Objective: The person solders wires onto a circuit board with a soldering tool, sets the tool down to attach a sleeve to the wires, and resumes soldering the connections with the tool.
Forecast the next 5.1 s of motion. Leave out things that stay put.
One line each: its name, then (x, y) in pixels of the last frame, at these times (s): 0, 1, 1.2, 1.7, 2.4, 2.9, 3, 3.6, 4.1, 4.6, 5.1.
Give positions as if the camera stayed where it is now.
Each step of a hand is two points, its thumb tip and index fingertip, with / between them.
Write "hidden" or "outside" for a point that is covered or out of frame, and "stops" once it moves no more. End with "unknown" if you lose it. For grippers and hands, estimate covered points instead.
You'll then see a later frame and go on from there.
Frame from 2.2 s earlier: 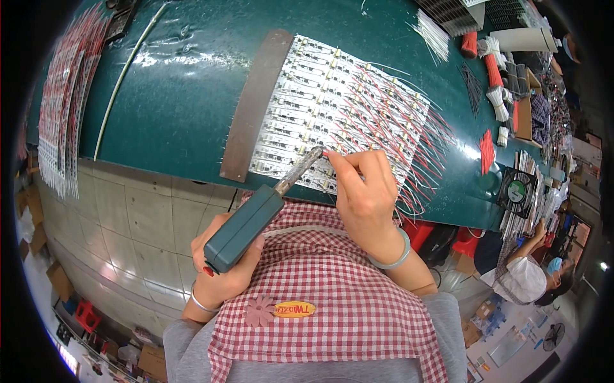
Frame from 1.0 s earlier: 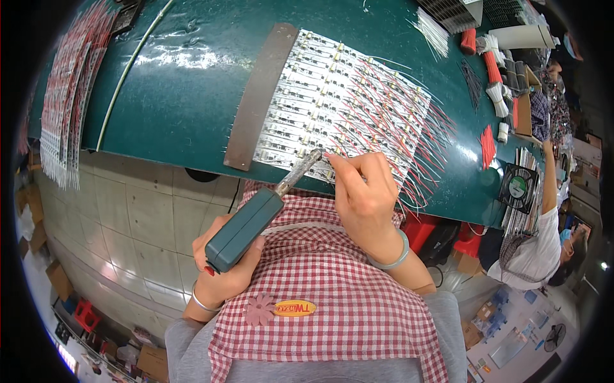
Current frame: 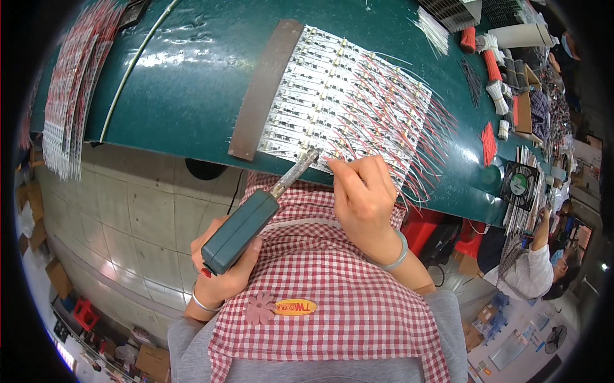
green soldering gun: (252, 217) (245, 223) (244, 225) (252, 229) (151, 116) (185, 60) (183, 66) stops
long thin white rod: (130, 63) (130, 63) (130, 63) (130, 63) (130, 63) (130, 63) (130, 63) (135, 59) (109, 74) (249, 207) (265, 201)
left hand: (255, 244)/(251, 225) (254, 247)/(248, 233) (252, 248)/(246, 235) (256, 252)/(249, 236) (161, 135)/(171, 130) (185, 74)/(165, 99) (172, 74)/(153, 94) (130, 91)/(122, 89) (113, 110)/(108, 116) (244, 266)/(246, 257) (252, 256)/(260, 250)
right hand: (337, 172)/(335, 161) (339, 170)/(336, 161) (336, 179)/(336, 170) (333, 181)/(333, 174) (339, 176)/(340, 165) (321, 170)/(335, 110) (322, 173)/(338, 110) (359, 196)/(371, 136) (392, 179)/(398, 136) (292, 154)/(291, 140) (283, 147)/(284, 139)

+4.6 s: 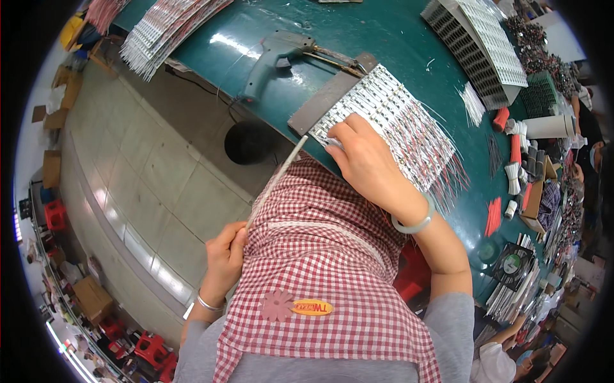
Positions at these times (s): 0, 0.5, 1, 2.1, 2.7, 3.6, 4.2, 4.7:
long thin white rod: (274, 182) (289, 184) (296, 177) (313, 157) (330, 138) (358, 109) (392, 135) (363, 120)
left hand: (242, 230)/(247, 225) (254, 225)/(262, 225) (264, 215)/(276, 227) (290, 165)/(310, 174) (289, 191)/(295, 175) (313, 163)/(318, 146) (325, 186)/(348, 156) (314, 178)/(343, 132)
right hand: (332, 150)/(337, 138) (327, 143)/(331, 137) (356, 140)/(357, 129) (374, 139)/(373, 128) (396, 116)/(395, 107) (393, 73)/(394, 74) (408, 86)/(412, 88) (383, 91)/(390, 86)

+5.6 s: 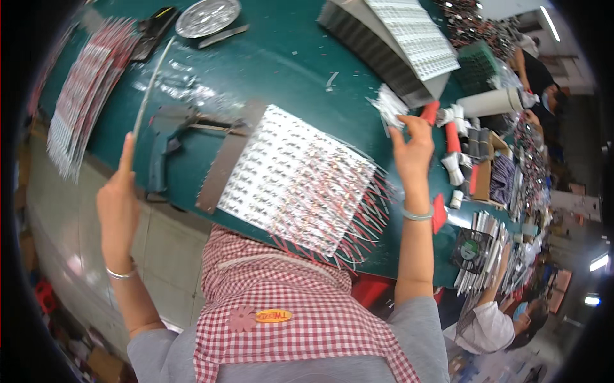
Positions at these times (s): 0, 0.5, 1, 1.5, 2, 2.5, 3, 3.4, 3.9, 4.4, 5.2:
green soldering gun: (173, 123) (173, 123) (161, 129) (146, 130) (147, 152) (217, 171) (236, 167) (239, 170) (229, 175) (226, 181) (225, 189)
small bunch of white wires: hidden (393, 103) (391, 104) (368, 110) (335, 116) (300, 123) (298, 125) (297, 125) (297, 125) (292, 133) (293, 132)
left hand: (131, 177)/(133, 136) (153, 148)/(144, 130) (169, 164)/(158, 143) (157, 181)/(160, 140) (166, 196)/(161, 152) (230, 201)/(220, 178) (243, 191)/(237, 179) (243, 193)/(236, 182) (237, 199)/(232, 184) (233, 204)/(226, 187) (234, 210)/(227, 197)
right hand: (393, 128)/(399, 116) (392, 116)/(393, 114) (396, 114)/(393, 107) (380, 121)/(375, 115) (349, 128)/(345, 120) (315, 134)/(306, 122) (314, 138)/(305, 123) (313, 138)/(304, 122) (314, 139)/(304, 122) (310, 148)/(299, 130) (309, 148)/(299, 130)

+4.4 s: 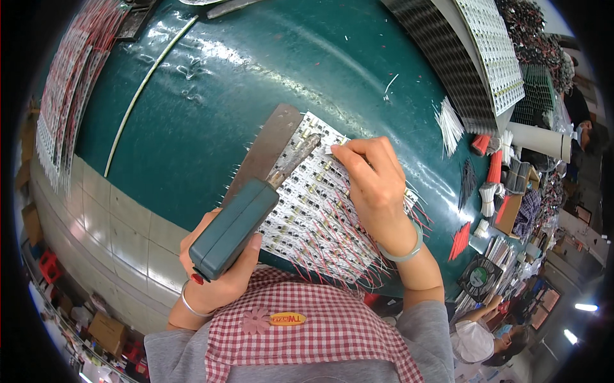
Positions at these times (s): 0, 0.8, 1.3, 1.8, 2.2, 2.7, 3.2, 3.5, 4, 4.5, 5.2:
green soldering gun: (246, 216) (244, 222) (240, 226) (248, 229) (234, 235) (238, 239) (245, 241) (235, 248) (236, 249) (240, 251) (227, 257)
small bunch of white wires: (331, 148) (332, 147) (325, 160) (323, 159) (322, 159) (317, 168) (316, 169) (313, 173) (309, 180) (310, 180) (306, 191)
left hand: (254, 239)/(245, 218) (254, 242)/(246, 226) (250, 247)/(241, 227) (253, 247)/(245, 235) (246, 252)/(238, 237) (246, 258)/(237, 243) (247, 256)/(240, 245) (245, 261)/(238, 248) (244, 264)/(236, 250) (245, 264)/(237, 252) (237, 272)/(230, 257)
right hand: (350, 169)/(341, 149) (349, 168)/(341, 148) (345, 178)/(335, 159) (345, 176)/(332, 159) (345, 178)/(332, 159) (339, 186)/(326, 171) (335, 181)/(324, 171) unknown

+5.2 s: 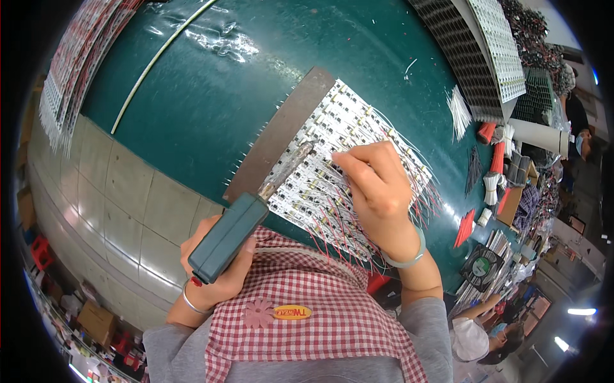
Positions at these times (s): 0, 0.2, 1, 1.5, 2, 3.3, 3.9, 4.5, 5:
green soldering gun: (239, 226) (247, 226) (245, 225) (250, 227) (245, 224) (230, 229) (237, 232) (244, 234) (228, 241)
small bunch of white wires: (331, 156) (326, 157) (325, 157) (325, 158) (325, 156) (335, 147) (322, 164) stops
left hand: (247, 244)/(241, 228) (251, 242)/(245, 226) (250, 241)/(244, 228) (255, 245)/(248, 227) (252, 238)/(246, 224) (245, 247)/(237, 228) (244, 251)/(236, 236) (247, 249)/(240, 237) (240, 257)/(232, 241)
right hand: (354, 173)/(341, 155) (349, 174)/(335, 156) (347, 174)/(335, 156) (345, 177)/(336, 156) (349, 174)/(332, 156) (354, 171)/(345, 147) (341, 181)/(331, 166) (339, 180)/(329, 168) (342, 186)/(330, 170)

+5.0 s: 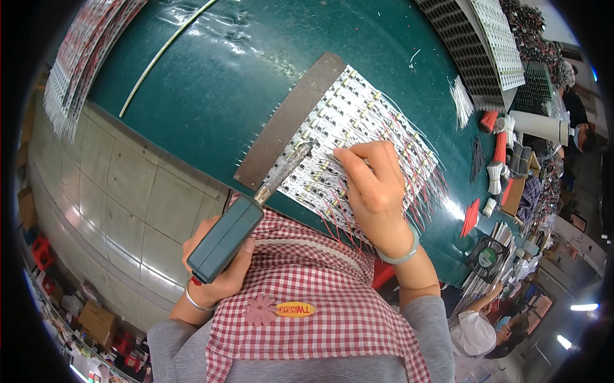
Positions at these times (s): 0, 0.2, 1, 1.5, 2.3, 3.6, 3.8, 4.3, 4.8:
green soldering gun: (236, 227) (243, 227) (234, 235) (240, 235) (234, 243) (232, 248) stops
small bunch of white wires: (333, 151) (324, 159) (324, 159) (318, 168) (317, 168) (313, 176) (312, 176) (314, 178) (305, 184)
left hand: (247, 244)/(240, 227) (248, 243)/(241, 227) (246, 248)/(239, 233) (245, 251)/(239, 236) (244, 254)/(237, 241) (241, 260)/(233, 248) stops
right hand: (352, 169)/(341, 151) (346, 176)/(334, 159) (343, 177)/(333, 161) (338, 184)/(326, 170) (336, 184)/(326, 170) (330, 192)/(321, 179) (330, 190)/(321, 179) (332, 191)/(321, 181) (324, 197)/(315, 188)

